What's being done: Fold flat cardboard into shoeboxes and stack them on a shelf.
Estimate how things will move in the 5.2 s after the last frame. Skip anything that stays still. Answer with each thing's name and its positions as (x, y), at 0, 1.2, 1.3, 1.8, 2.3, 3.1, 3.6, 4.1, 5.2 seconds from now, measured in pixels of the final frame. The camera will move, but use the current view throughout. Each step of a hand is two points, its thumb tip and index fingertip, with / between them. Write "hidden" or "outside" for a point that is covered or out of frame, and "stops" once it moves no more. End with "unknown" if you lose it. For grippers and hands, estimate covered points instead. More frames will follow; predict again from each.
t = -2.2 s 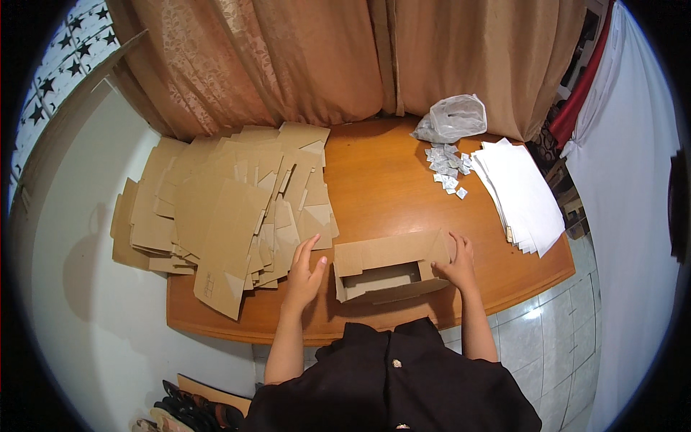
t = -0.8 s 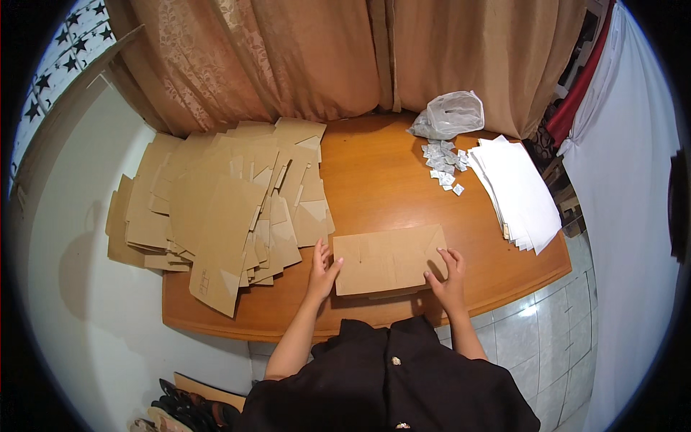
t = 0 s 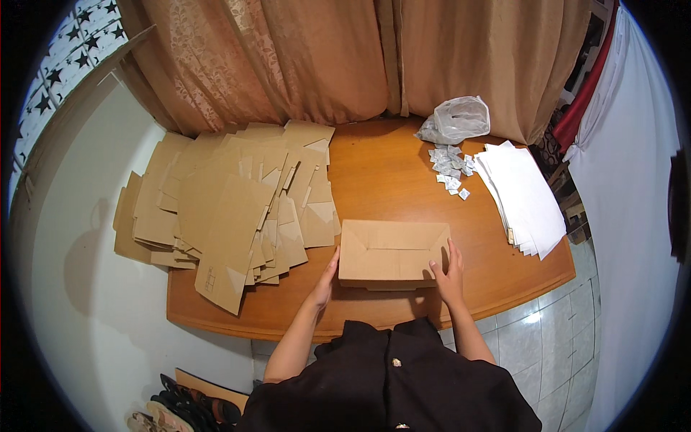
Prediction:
brown cardboard shoebox: (394, 254) (418, 258) (414, 261) (405, 253) (403, 252) (405, 246) (418, 243) (424, 242) (424, 242)
left hand: (335, 262)/(340, 248) (423, 272)/(430, 260) (427, 259)/(430, 255) (367, 218)/(359, 193) (351, 261)/(350, 243) (360, 261)/(367, 243) (377, 261)/(373, 246) (440, 252)/(439, 241) (490, 191)/(483, 194)
right hand: (432, 264)/(449, 241) (488, 262)/(484, 250) (475, 265)/(469, 255) (453, 253)/(471, 237) (455, 259)/(462, 237) (444, 246)/(455, 224) (500, 223)/(503, 217) (503, 215)/(505, 216) (521, 232)/(531, 222)

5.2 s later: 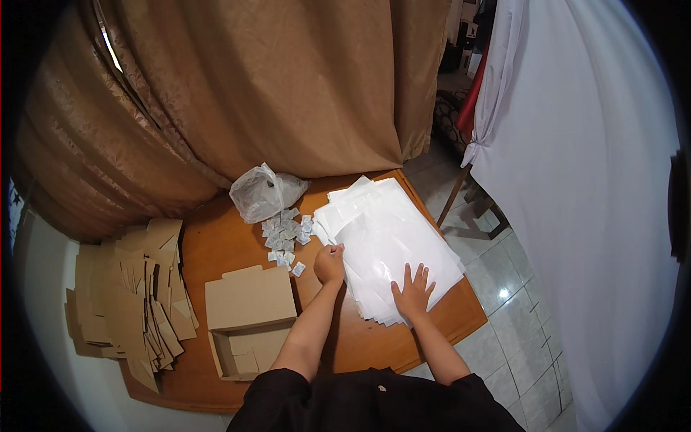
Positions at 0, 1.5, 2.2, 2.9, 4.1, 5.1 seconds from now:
white tissue paper sheet: (395, 252) (234, 348) (264, 339) (266, 331) (253, 351) (235, 363)
left hand: (342, 247)/(335, 252) (192, 335)/(223, 313) (200, 337)/(197, 327) (290, 360)/(295, 339) (265, 375)/(274, 358) (238, 388)/(241, 385)
right hand: (393, 286)/(410, 267) (287, 366)/(277, 349) (293, 316)/(298, 313) (309, 287)/(316, 282) (312, 277)/(315, 283) (271, 381)/(274, 377)

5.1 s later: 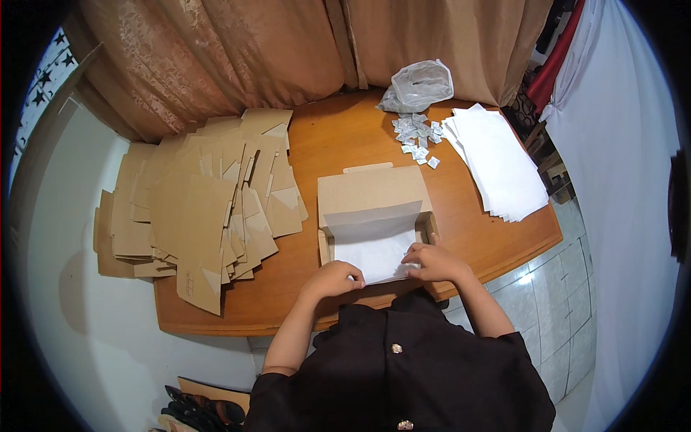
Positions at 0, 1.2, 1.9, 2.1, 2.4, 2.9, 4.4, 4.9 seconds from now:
left hand: (362, 286)/(361, 284) (361, 257)/(357, 255) (329, 255)/(324, 241) (354, 277)/(360, 266) (355, 273)/(355, 267) (349, 284)/(341, 265) (352, 266)/(316, 252) (355, 252)/(328, 238)
right hand: (410, 270)/(409, 267) (420, 223)/(424, 212) (428, 265)/(421, 262) (421, 263)/(416, 261) (413, 257)/(408, 258) (407, 215)/(410, 193) (413, 254)/(429, 221) (419, 248)/(417, 236)

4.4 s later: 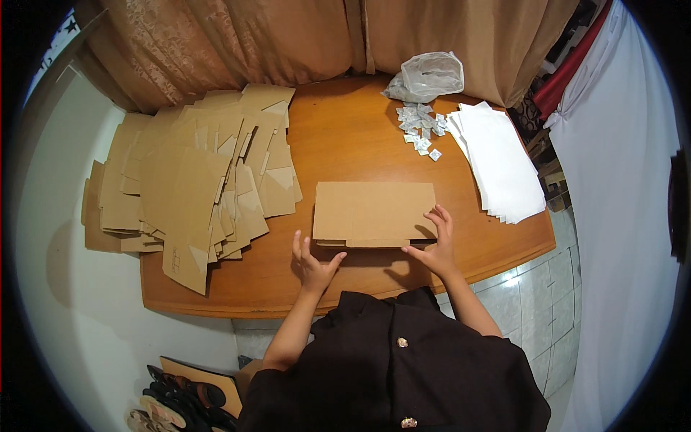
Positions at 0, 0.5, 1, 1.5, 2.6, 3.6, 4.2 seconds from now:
brown cardboard shoebox: (375, 215) (376, 213) (378, 214) (380, 213) (344, 243) hidden hidden
left hand: (342, 254)/(307, 238) (347, 240)/(320, 224) (349, 249)/(338, 238) (369, 254)/(368, 240) (324, 274)/(307, 244) unknown
right hand: (406, 247)/(426, 215) (413, 241)/(412, 228) (413, 253)/(415, 242) (434, 191)/(436, 181) (390, 293)/(392, 253) outside unknown

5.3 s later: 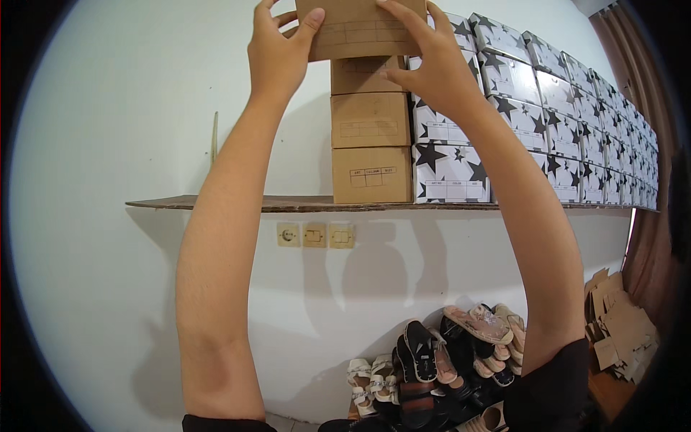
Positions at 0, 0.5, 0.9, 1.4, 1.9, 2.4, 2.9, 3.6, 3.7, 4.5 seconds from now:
brown cardboard shoebox: (362, 24) (349, 29) (362, 29) (372, 38) (383, 50) hidden hidden hidden hidden hidden
left hand: (330, 13)/(281, 1) (308, 14)/(296, 8) (333, 41)/(332, 29) (361, 66)/(347, 32) (397, 386)/(399, 382) (532, 414)/(534, 414) (570, 420)/(586, 395) (593, 368)/(601, 361) (603, 354)/(606, 351) (632, 331)/(634, 334)
right hand: (395, 59)/outside (387, 28)/(380, 4) (376, 57)/(382, 31) (402, 106)/(403, 73) (502, 337)/(507, 321) (571, 406)/(577, 398) (577, 423)/(584, 416) (608, 392)/(611, 388) (613, 392)/(616, 389) unknown

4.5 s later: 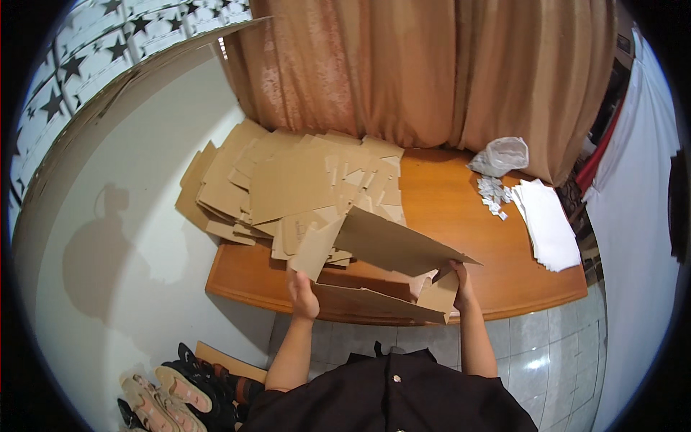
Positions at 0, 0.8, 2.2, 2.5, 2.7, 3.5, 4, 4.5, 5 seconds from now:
brown cardboard shoebox blank: (378, 270) (436, 298) (449, 271) (446, 272) (449, 274) (466, 277) (464, 276) (465, 279) (456, 278)
left hand: (288, 268)/(304, 253) (367, 264)/(370, 265) (390, 273)/(395, 269) (392, 290)/(373, 260) (393, 311)/(362, 267) (432, 269)/(444, 249) (432, 283)/(435, 278) (437, 286)/(441, 282) (368, 271)/(360, 263)
right hand: (452, 264)/(442, 256) (483, 283)/(475, 278) (472, 282)/(478, 271) (447, 291)/(461, 281) (465, 293)/(473, 283) (506, 281)/(512, 266) (486, 274)/(476, 272) (474, 292)/(483, 261) (470, 291)/(482, 260)

